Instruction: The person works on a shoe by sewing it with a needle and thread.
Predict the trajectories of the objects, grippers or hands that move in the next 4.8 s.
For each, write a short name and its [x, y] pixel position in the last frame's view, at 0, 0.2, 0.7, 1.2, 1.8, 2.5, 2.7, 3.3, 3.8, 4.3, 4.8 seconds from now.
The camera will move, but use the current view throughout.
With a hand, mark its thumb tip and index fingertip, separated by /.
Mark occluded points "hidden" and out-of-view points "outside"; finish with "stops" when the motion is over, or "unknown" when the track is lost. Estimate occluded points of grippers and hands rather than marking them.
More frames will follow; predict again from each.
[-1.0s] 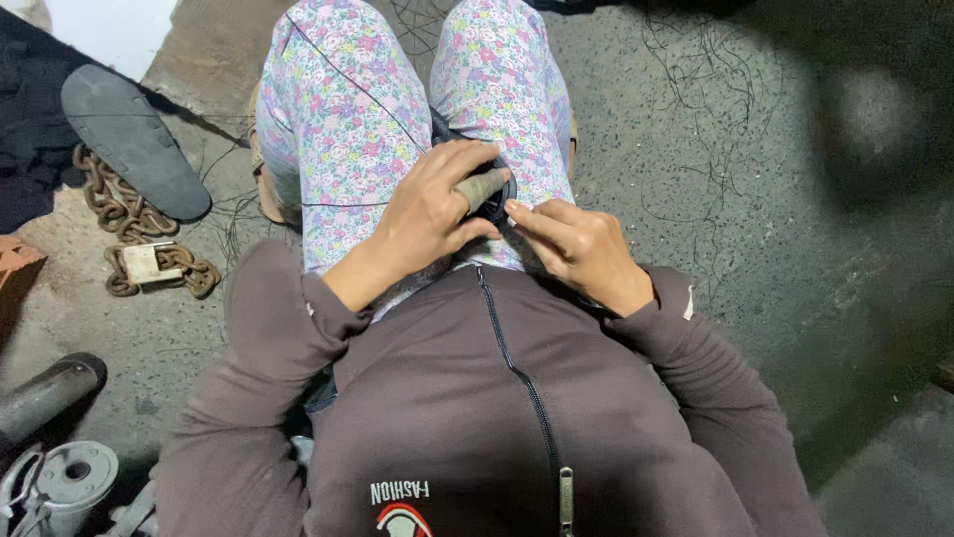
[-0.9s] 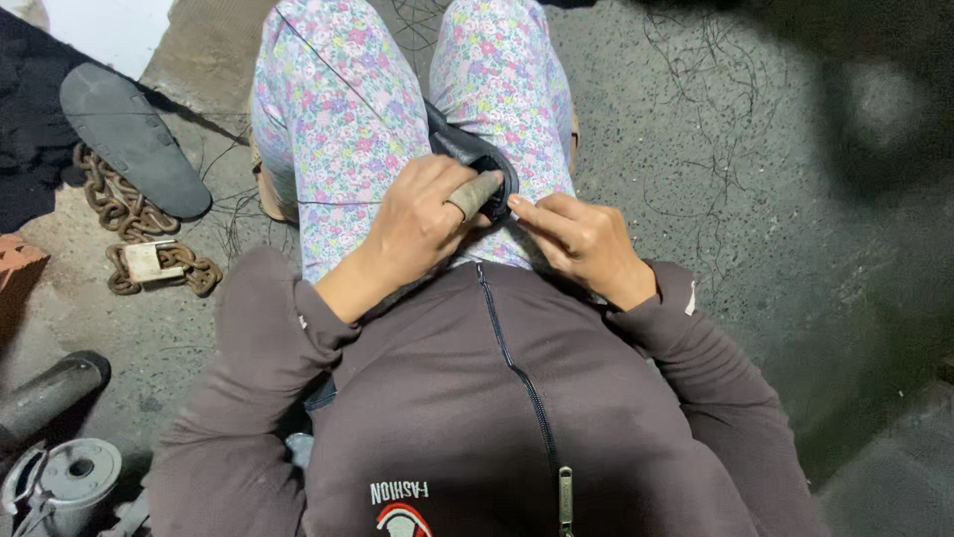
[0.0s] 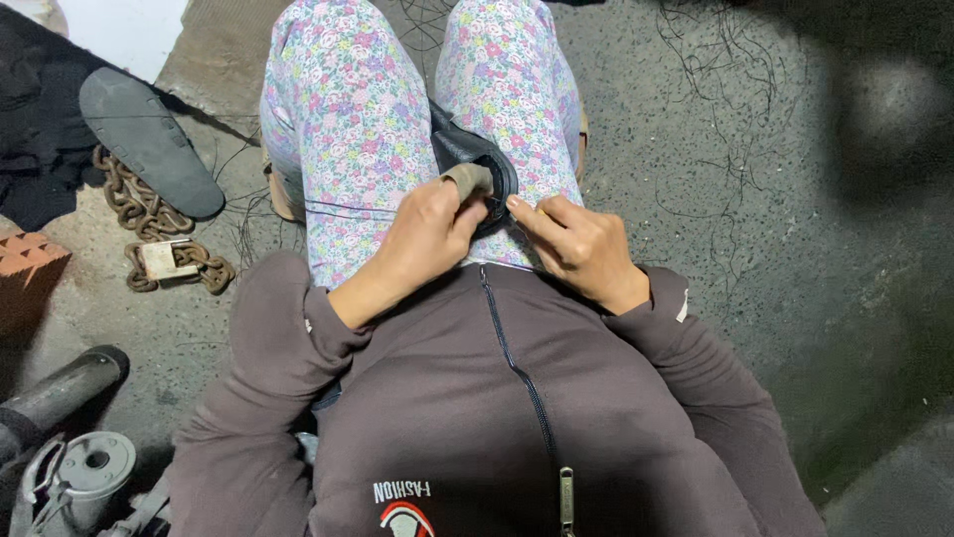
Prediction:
black rubber shoe: [477, 166] [479, 167] [481, 168] [480, 164] [475, 170] [473, 168] [473, 168] [473, 168] [473, 168] [477, 166] [452, 143]
wooden-handled sewing awl: hidden [510, 208] [512, 209] [542, 225] [577, 245] [568, 221] [564, 221] [538, 238] [644, 219] [757, 198] [550, 200]
black sewing thread: [358, 210] [356, 214] [357, 212] [357, 216] [370, 192] [366, 196] [365, 194] [363, 194] [366, 195] [531, 204] [349, 193]
left hand: [487, 204]/[492, 185] [479, 218]/[483, 189] [482, 199]/[481, 173] [498, 209]/[499, 174] [464, 233]/[462, 238] [487, 232]/[491, 223] [496, 226]/[499, 221] [485, 219]/[489, 222] [477, 214]/[480, 215] [458, 205]/[483, 186] [467, 215]/[468, 213]
right hand: [533, 225]/[507, 205] [534, 227]/[508, 205] [533, 226]/[507, 205] [552, 240]/[512, 214] [546, 262]/[551, 228] [528, 228]/[529, 224] [525, 231]/[526, 226] [523, 249]/[522, 227] [564, 230]/[546, 219] [840, 149]/[812, 125] [513, 213]/[524, 208]

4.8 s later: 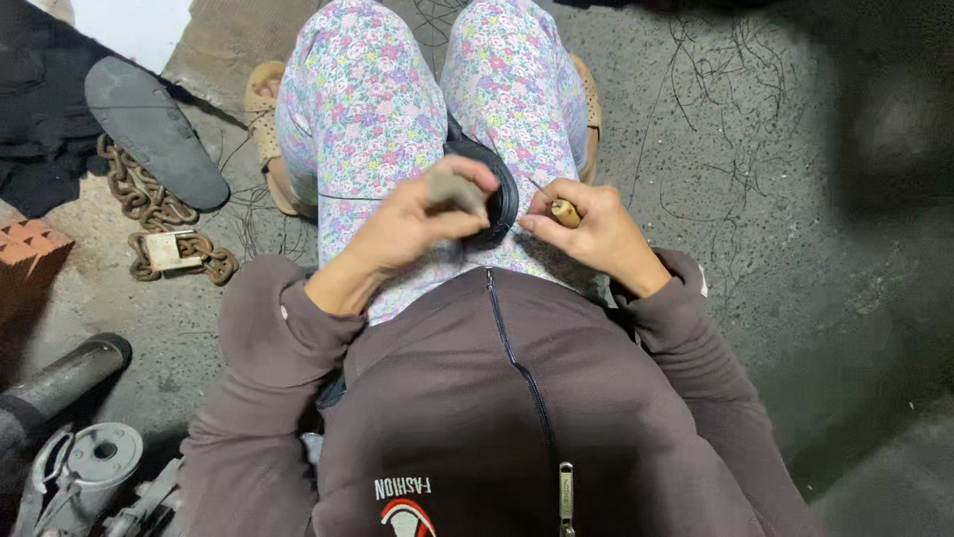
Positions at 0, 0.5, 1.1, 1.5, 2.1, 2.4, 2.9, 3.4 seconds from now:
wooden-handled sewing awl: [562, 210] [558, 211] [601, 214] hidden hidden hidden hidden hidden
black sewing thread: [361, 198] [393, 133] [399, 150] [392, 159] [362, 152] stops
left hand: [480, 225]/[482, 224] [550, 47]/[539, 69] [518, 236]/[521, 244] [307, 83]/[257, 96] [507, 233]/[473, 210] [511, 230]/[490, 197] [511, 230]/[506, 181] [479, 225]/[472, 229]
right hand: [524, 222]/[535, 218] [518, 226]/[524, 230] [551, 232]/[548, 214] [557, 242]/[530, 210] [558, 240]/[524, 212] [565, 245]/[524, 212] [553, 236]/[520, 221] [541, 241]/[516, 228]

